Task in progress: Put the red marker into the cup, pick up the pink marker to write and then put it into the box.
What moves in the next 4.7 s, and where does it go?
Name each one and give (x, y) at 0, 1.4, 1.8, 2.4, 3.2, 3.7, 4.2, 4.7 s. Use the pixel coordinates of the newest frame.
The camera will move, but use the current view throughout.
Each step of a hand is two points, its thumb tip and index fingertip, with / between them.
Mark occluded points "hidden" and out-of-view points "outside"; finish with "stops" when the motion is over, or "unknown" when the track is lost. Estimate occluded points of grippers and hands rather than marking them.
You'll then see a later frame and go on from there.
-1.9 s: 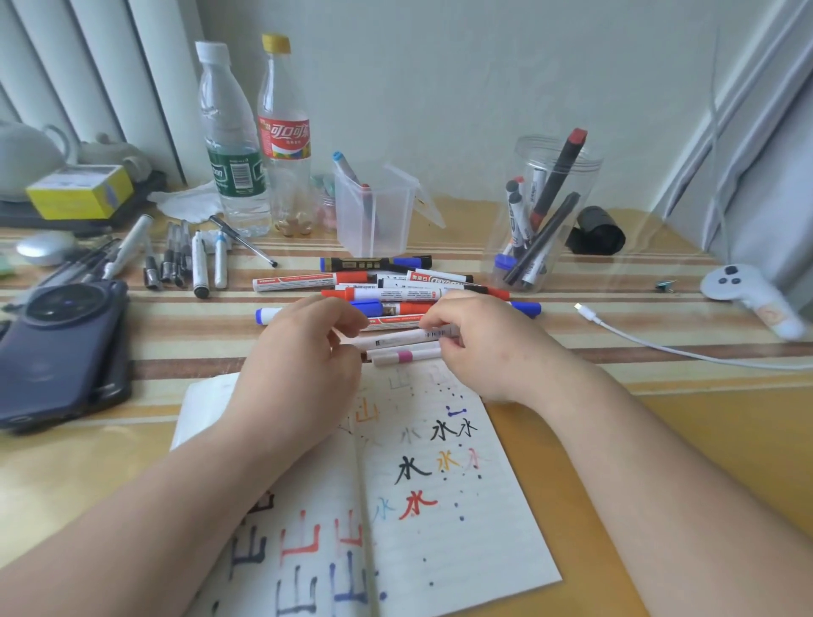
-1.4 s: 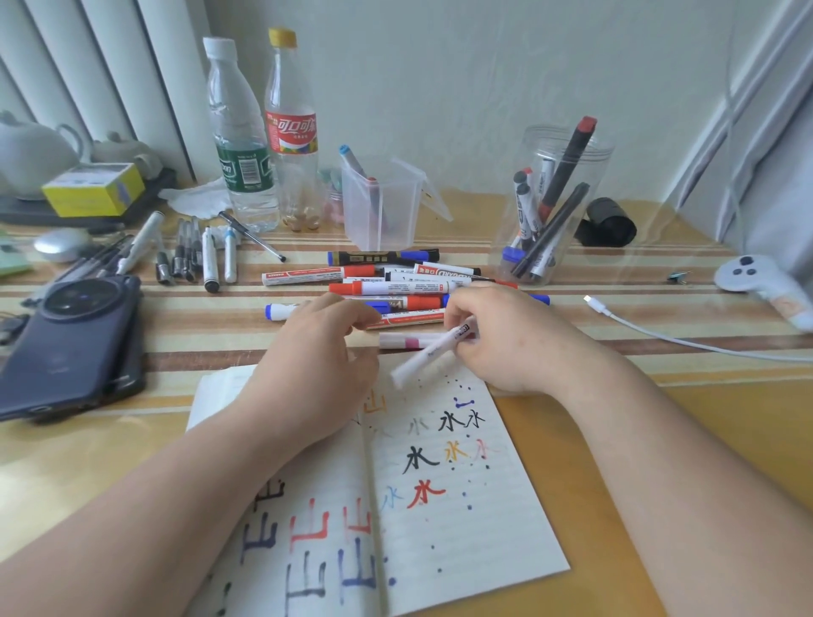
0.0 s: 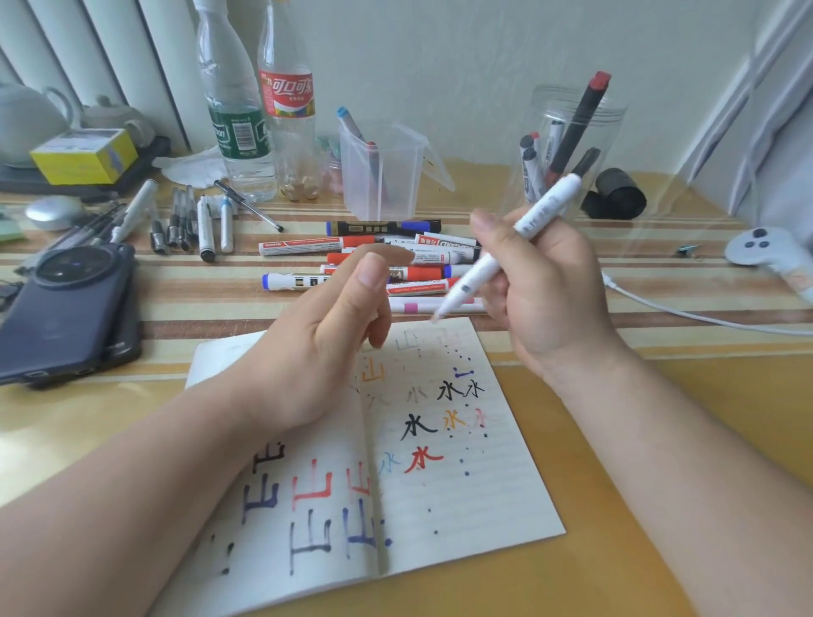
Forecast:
white permanent marker: (508, 248) (542, 380) (542, 383) (540, 392) (546, 376) (575, 357) (550, 359) (526, 350)
left hand: (372, 251)/(423, 263) (434, 362)/(466, 344) (426, 379)/(460, 358) (424, 382)/(457, 364) (430, 390)/(455, 362) (442, 397)/(433, 359) (448, 399)/(460, 370) (450, 367)/(449, 360)
right hand: (474, 219)/(493, 251) (479, 423)/(489, 428) (490, 435)/(494, 442) (483, 443)/(487, 450) (498, 432)/(501, 435) (499, 384)/(495, 371) (499, 374)/(478, 365) (491, 365)/(480, 347)

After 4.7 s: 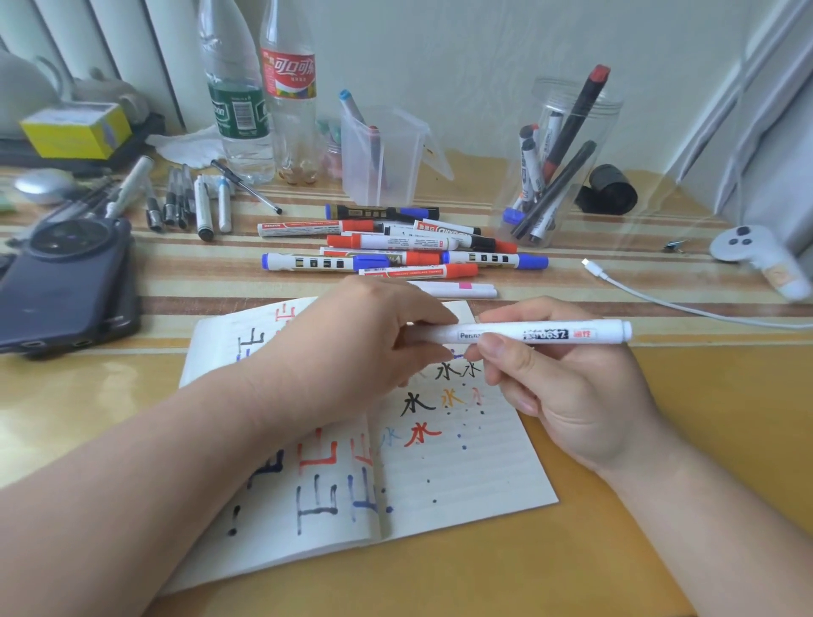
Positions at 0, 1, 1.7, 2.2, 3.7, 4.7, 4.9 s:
white permanent marker: (521, 333) (427, 168) (391, 145) stops
slim white marker with pink band: (438, 291) (438, 291) (438, 291) (424, 288) (494, 202) (565, 371) (562, 373)
left hand: (450, 344)/(449, 338) (383, 259)/(338, 195) (381, 274)/(373, 270) (368, 279)/(377, 274) (410, 236)/(420, 259) (402, 362)/(470, 364) (402, 361)/(466, 368)
right hand: (490, 342)/(479, 326) (428, 94)/(431, 130) (427, 174)/(424, 166) (455, 290)/(442, 283) (487, 175)/(487, 205) (506, 397)/(524, 400) (507, 395)/(522, 404)

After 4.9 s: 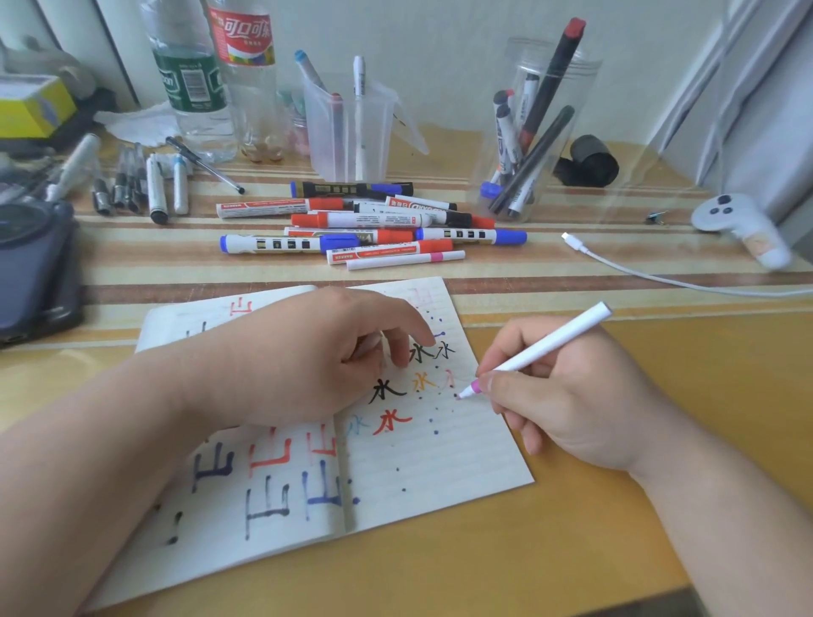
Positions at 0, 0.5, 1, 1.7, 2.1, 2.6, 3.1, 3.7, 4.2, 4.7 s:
slim white marker with pink band: (536, 350) (536, 359) (535, 354) (536, 351) (560, 328) (506, 336) (492, 323) (393, 200) (414, 116) (354, 63)
left hand: (369, 344)/(436, 349) (367, 337)/(444, 336) (364, 348)/(439, 326) (383, 359)/(432, 327) (406, 353)/(426, 318) (412, 359)/(408, 337) (425, 333)/(407, 327) (349, 248)/(331, 268) (343, 222)/(324, 192) (335, 239)/(336, 253)
right hand: (480, 376)/(495, 384) (491, 396)/(499, 399) (480, 385)/(489, 390) (483, 383)/(499, 390) (492, 348)/(506, 354) (489, 339)/(473, 333) (467, 330)/(453, 322) (360, 213)/(359, 223) (430, 114)/(428, 128) (384, 52)/(375, 38)

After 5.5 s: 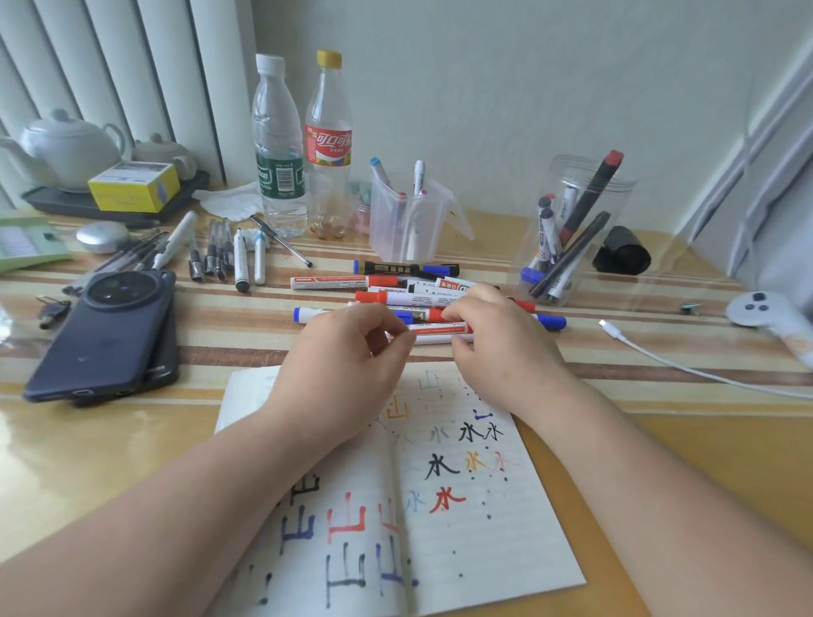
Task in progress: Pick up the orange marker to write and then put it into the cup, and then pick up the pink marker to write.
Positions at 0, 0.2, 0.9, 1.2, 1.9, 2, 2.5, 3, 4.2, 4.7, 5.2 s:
orange and white marker: (438, 329) (438, 329) (501, 296) (481, 310) (536, 302) (529, 327) (521, 463) (503, 479) (515, 470) (512, 475) (586, 407)
left hand: (408, 329)/(406, 343) (409, 330)/(408, 345) (433, 326)/(413, 317) (432, 341)/(430, 358) (418, 296)/(452, 328) (413, 296)/(454, 331) (447, 325)/(479, 375) (452, 337)/(476, 381) (459, 349)/(480, 389) (466, 372)/(477, 385) (429, 424)/(481, 377)
right hand: (458, 327)/(441, 313) (455, 333)/(439, 314) (466, 299)/(472, 316) (443, 319)/(438, 332) (513, 303)/(511, 319) (515, 334)/(508, 349) (459, 499)/(467, 491) (433, 510)/(452, 512) (452, 507)/(461, 511) (459, 526)/(471, 524) (518, 418)/(522, 421)

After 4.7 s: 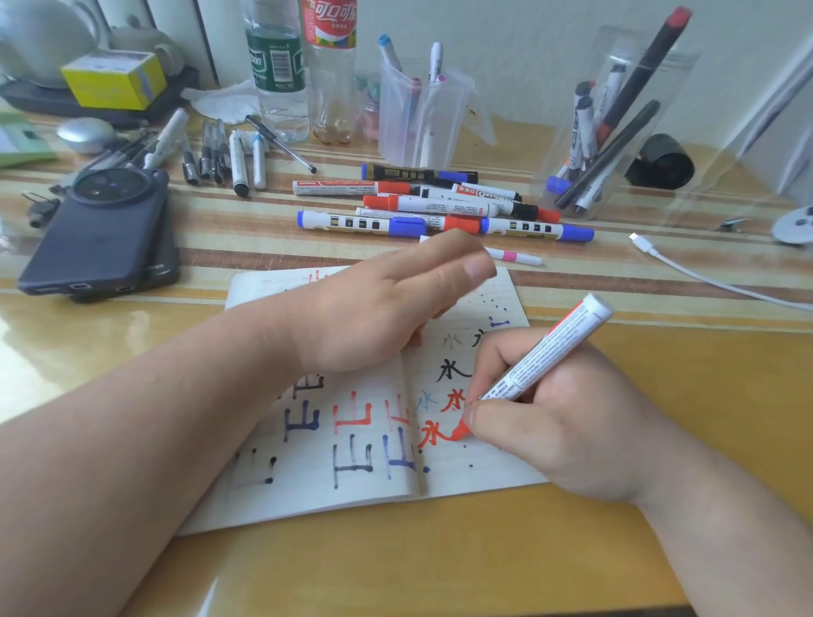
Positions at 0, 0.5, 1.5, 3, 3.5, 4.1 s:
orange and white marker: (532, 366) (624, 294) (568, 281) (648, 32) (645, 110) (645, 110)
slim white marker with pink band: (499, 254) (499, 254) (499, 254) (499, 254) (485, 237) (494, 232)
left hand: (487, 259)/(497, 281) (443, 325)/(502, 274) (495, 301)/(482, 302) (474, 212)/(467, 200) (443, 236)/(457, 228) (439, 288)/(355, 272)
right hand: (473, 417)/(486, 416) (541, 313)/(546, 315) (557, 280)/(533, 282) outside (512, 255)/(501, 248) (513, 260)/(499, 252)

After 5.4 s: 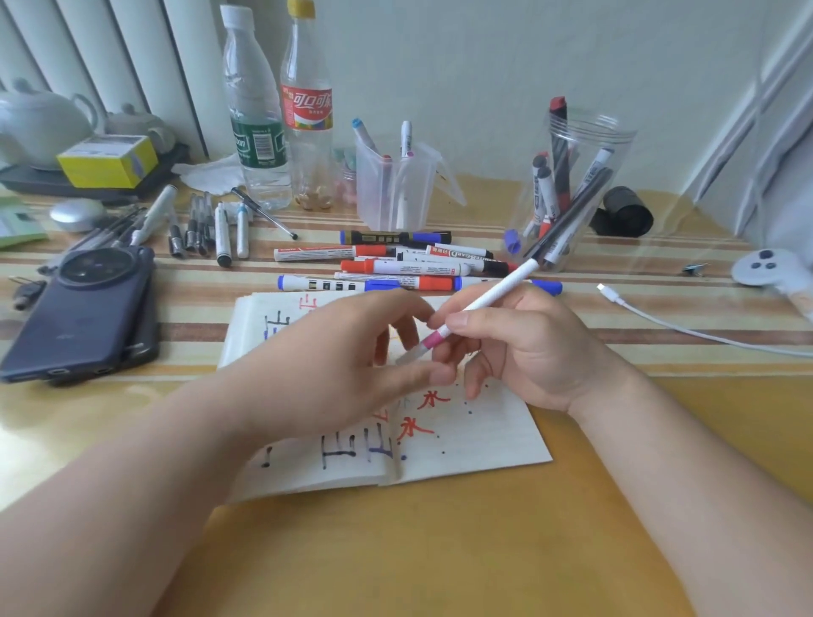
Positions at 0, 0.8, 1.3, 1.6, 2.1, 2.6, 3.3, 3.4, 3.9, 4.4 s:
slim white marker with pink band: (469, 312) (529, 283) (521, 368) (509, 372) (506, 381) (502, 378) (508, 374) (504, 375) (529, 355) (548, 347)
left hand: (459, 371)/(442, 338) (410, 293)/(392, 338) (428, 322)/(403, 363) (433, 323)/(405, 362) (432, 327)/(408, 364) (434, 333)/(415, 366) (439, 340)/(414, 372) (440, 341)/(415, 370) (451, 370)/(428, 371) (462, 378)/(457, 356)
right hand: (448, 325)/(433, 327) (494, 296)/(490, 303) (468, 392)/(476, 394) (461, 398)/(472, 402) (464, 412)/(473, 415) (456, 403)/(468, 410) (463, 400)/(476, 406) (462, 401)/(476, 407) (484, 387)/(490, 390) (505, 352)/(486, 356)

